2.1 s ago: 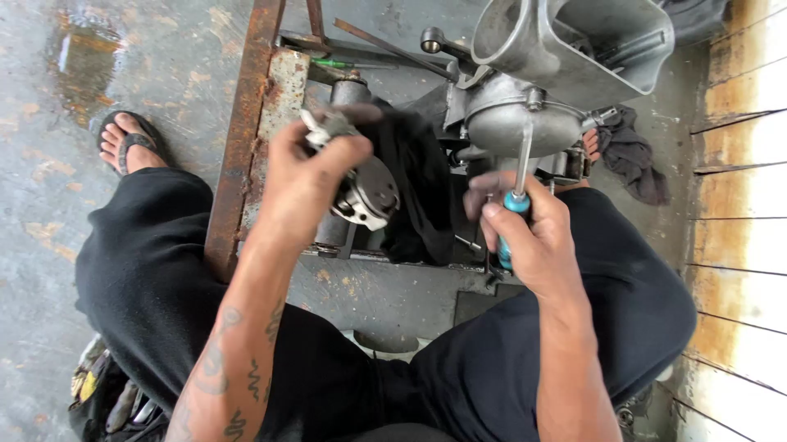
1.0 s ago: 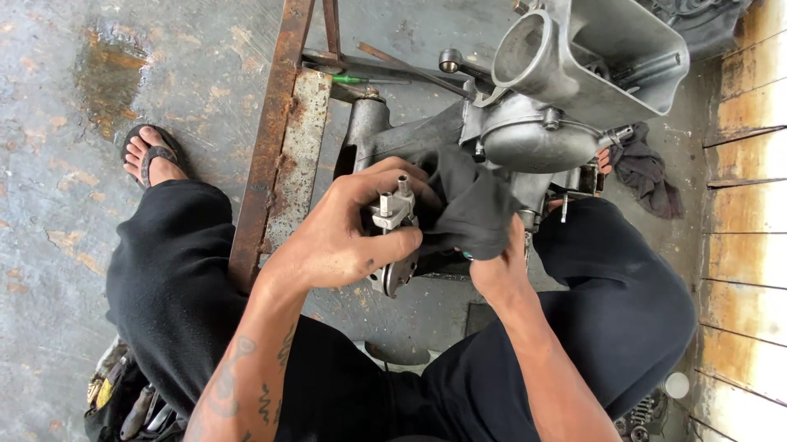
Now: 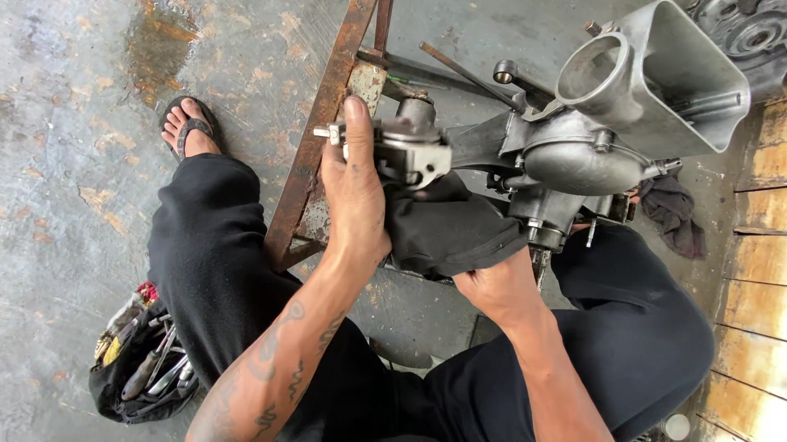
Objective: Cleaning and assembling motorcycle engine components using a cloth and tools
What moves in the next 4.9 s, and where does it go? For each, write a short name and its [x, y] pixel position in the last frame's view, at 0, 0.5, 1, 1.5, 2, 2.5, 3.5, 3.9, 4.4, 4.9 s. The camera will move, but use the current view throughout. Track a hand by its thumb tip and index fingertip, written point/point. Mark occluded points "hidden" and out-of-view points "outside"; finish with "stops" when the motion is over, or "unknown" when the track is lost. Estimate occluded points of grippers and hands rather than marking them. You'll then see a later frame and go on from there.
metal gear selector assembly: [396, 151] [363, 124] [329, 142] [364, 130] [406, 127] [436, 135] [433, 135] [422, 133] [426, 134] [406, 134]
black cloth: [453, 231] [449, 226] [423, 221] [423, 217] [438, 217] [459, 221] [455, 219] [453, 220] stops
teal-handled screwdriver: hidden hidden hidden [464, 251] [473, 228] [482, 226] [496, 224] [494, 226] [488, 225] [488, 233]
left hand: [358, 94]/[380, 119] [277, 110]/[364, 96] [236, 106]/[327, 109] [293, 89]/[365, 101] [413, 129]/[382, 112] [451, 150]/[421, 121] [433, 146]/[408, 119] [417, 137]/[404, 111] [424, 139]/[407, 116] [398, 118]/[378, 104]
right hand: [471, 242]/[477, 252] [467, 244]/[483, 251] [461, 241]/[482, 247] [460, 256]/[457, 229] [465, 235]/[466, 230] [474, 233]/[476, 215] [489, 230]/[486, 216] [489, 234]/[484, 214] [483, 234]/[475, 219] [481, 238]/[476, 219]

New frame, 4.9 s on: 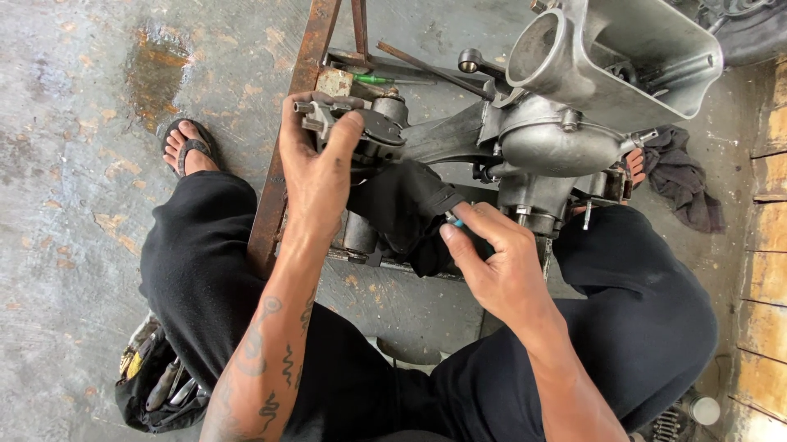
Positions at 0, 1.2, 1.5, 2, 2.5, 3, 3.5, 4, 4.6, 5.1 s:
metal gear selector assembly: [363, 131] [395, 146] [396, 146] [387, 137] [377, 138] [371, 130] [366, 136] [360, 138] [359, 152] [366, 157]
teal-handled screwdriver: [455, 221] [450, 211] [449, 211] [455, 209] [452, 213] [457, 214] [473, 212] [465, 221] [458, 227] [455, 223]
left hand: [351, 116]/[332, 105] [398, 163]/[410, 132] [399, 157]/[410, 133] [379, 155]/[394, 123] [366, 169]/[389, 127] [344, 155]/[366, 109] [343, 145]/[343, 95] [335, 117]/[337, 95] [336, 94]/[342, 107] [358, 119]/[353, 121]
right hand: [449, 227]/[442, 208] [448, 220]/[441, 196] [449, 222]/[441, 196] [452, 216]/[446, 194] [448, 222]/[442, 205] [454, 224]/[448, 207] [467, 221]/[460, 196] [459, 228]/[454, 217] [456, 233]/[442, 217] [450, 229]/[452, 220]

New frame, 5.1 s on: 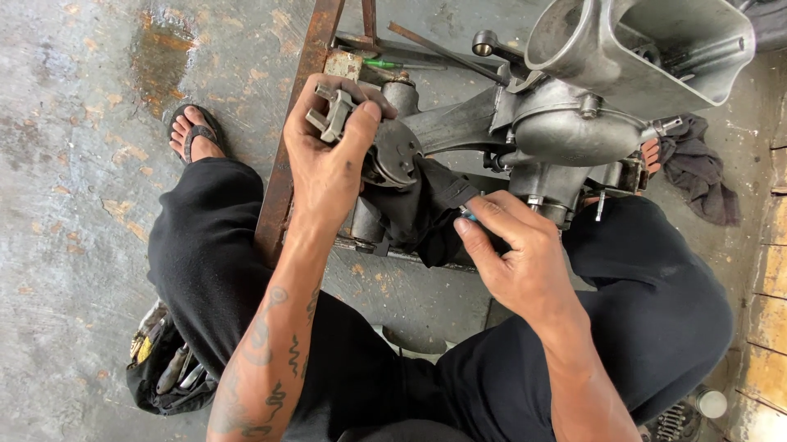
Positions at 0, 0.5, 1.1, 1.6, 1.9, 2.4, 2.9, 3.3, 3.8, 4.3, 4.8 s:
metal gear selector assembly: [378, 145] [376, 139] [379, 168] [372, 158] [369, 154] [361, 148] [354, 145] [359, 151] [361, 157] [360, 168] [363, 157]
black cloth: [425, 212] [426, 208] [414, 224] [410, 219] [407, 221] [404, 217] [405, 215] [405, 217] [406, 219] [413, 222] [412, 220]
teal-handled screwdriver: [467, 214] [466, 215] [451, 241] [450, 233] [454, 230] [452, 225] [454, 231] [454, 228] [455, 230] [463, 227] [460, 236]
left hand: [370, 104]/[364, 107] [354, 98]/[352, 103] [400, 117]/[397, 132] [363, 102]/[367, 117] [356, 97]/[362, 116] [337, 92]/[345, 98] [329, 93]/[332, 104] [344, 97]/[355, 111] [349, 99]/[362, 125] [358, 104]/[371, 124] [360, 104]/[371, 117]
right hand: [462, 221]/[463, 211] [463, 222]/[460, 213] [447, 245]/[429, 229] [444, 243]/[439, 236] [449, 239]/[444, 225] [449, 236]/[440, 235] [449, 239]/[447, 234] [450, 236]/[448, 226] [452, 235]/[450, 228] [457, 233]/[461, 232] [460, 241]/[453, 229]

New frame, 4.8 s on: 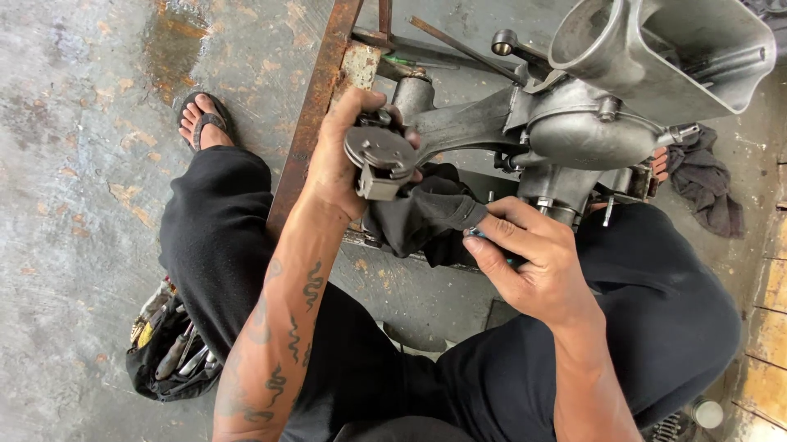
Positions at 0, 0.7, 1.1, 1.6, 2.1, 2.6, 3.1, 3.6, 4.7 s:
metal gear selector assembly: [378, 150] [387, 168] [394, 166] [382, 141] [384, 154] [381, 153] [399, 182] [339, 170] [379, 182]
black cloth: [424, 215] [432, 216] [448, 212] [435, 206] [440, 207] [444, 193] [457, 177] [419, 179] [436, 193]
teal-handled screwdriver: [472, 232] [476, 230] [487, 219] [486, 209] [479, 213] [494, 199] [493, 186] [491, 205] [469, 240]
left hand: [378, 97]/[388, 111] [397, 106]/[411, 131] [388, 101]/[392, 113] [359, 69]/[397, 74] [379, 94]/[401, 99] [382, 94]/[397, 104] [429, 137]/[445, 145] [335, 103]/[339, 113] [393, 116]/[408, 125]
right hand: [471, 238]/[465, 225] [473, 237]/[470, 223] [484, 224]/[485, 220] [486, 221]/[482, 198] [475, 224]/[478, 197] [484, 207]/[499, 192] [483, 201]/[492, 180] [486, 210]/[481, 202] [469, 214]/[485, 207]

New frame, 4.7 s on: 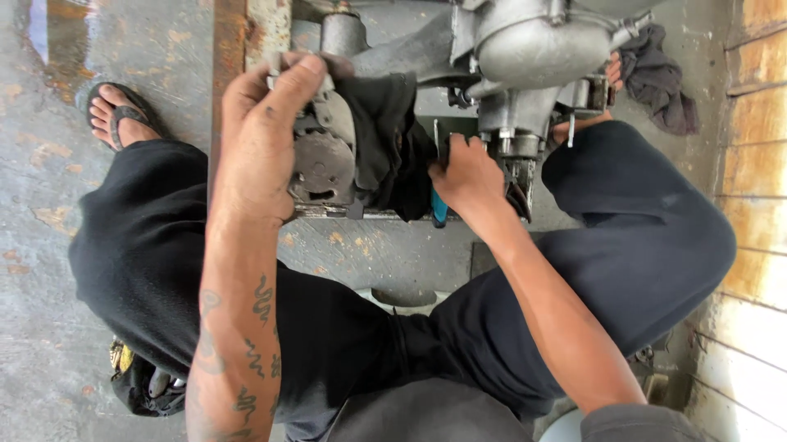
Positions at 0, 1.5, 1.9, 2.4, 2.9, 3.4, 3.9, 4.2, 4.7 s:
metal gear selector assembly: [320, 145] [346, 131] [340, 142] [348, 151] [343, 146] [356, 149] [343, 120] stops
black cloth: [387, 145] [399, 130] [396, 131] [401, 133] [397, 139] [405, 132] [408, 131] [409, 145] [410, 148]
teal-handled screwdriver: [439, 190] [422, 180] stops
left hand: [316, 61]/[338, 69] [379, 81]/[378, 68] [370, 76]/[367, 72] [379, 87]/[376, 82] [372, 81]/[372, 85] [377, 70]/[383, 84] [317, 32]/[344, 58] [286, 62]/[336, 69] [289, 55]/[337, 70]
right hand: [433, 163]/[449, 153] [399, 68]/[391, 57] [394, 70]/[388, 60] [397, 70]/[409, 62] [382, 111]/[392, 91] [403, 63]/[399, 68] [416, 85]/[408, 92] [404, 111]/[398, 112] [399, 119]/[399, 112]

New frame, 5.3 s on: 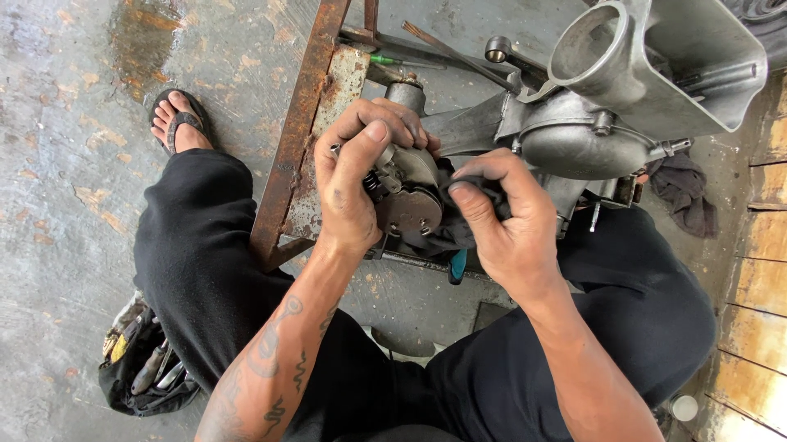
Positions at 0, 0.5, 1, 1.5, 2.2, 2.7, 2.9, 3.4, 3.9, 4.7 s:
metal gear selector assembly: [403, 190] [419, 213] [414, 170] [426, 180] [431, 186] [419, 203] [413, 195] [415, 193] [412, 192] [405, 187]
left hand: [384, 125]/[410, 143] [470, 171]/[467, 174] [453, 154]/[451, 152] [467, 157]/[462, 155] [473, 164]/[467, 162] [411, 116]/[434, 137] [365, 103]/[406, 131] [375, 113]/[408, 144] [371, 113]/[404, 141] [348, 110]/[385, 139]
right hand: [460, 180]/[461, 177] [498, 153]/[500, 150] [442, 177]/[454, 168] [495, 149]/[479, 174] [496, 140]/[485, 158] [490, 160]/[482, 174] [477, 175]/[470, 189] [466, 183]/[469, 191] [465, 182]/[467, 190] [456, 184]/[459, 187]

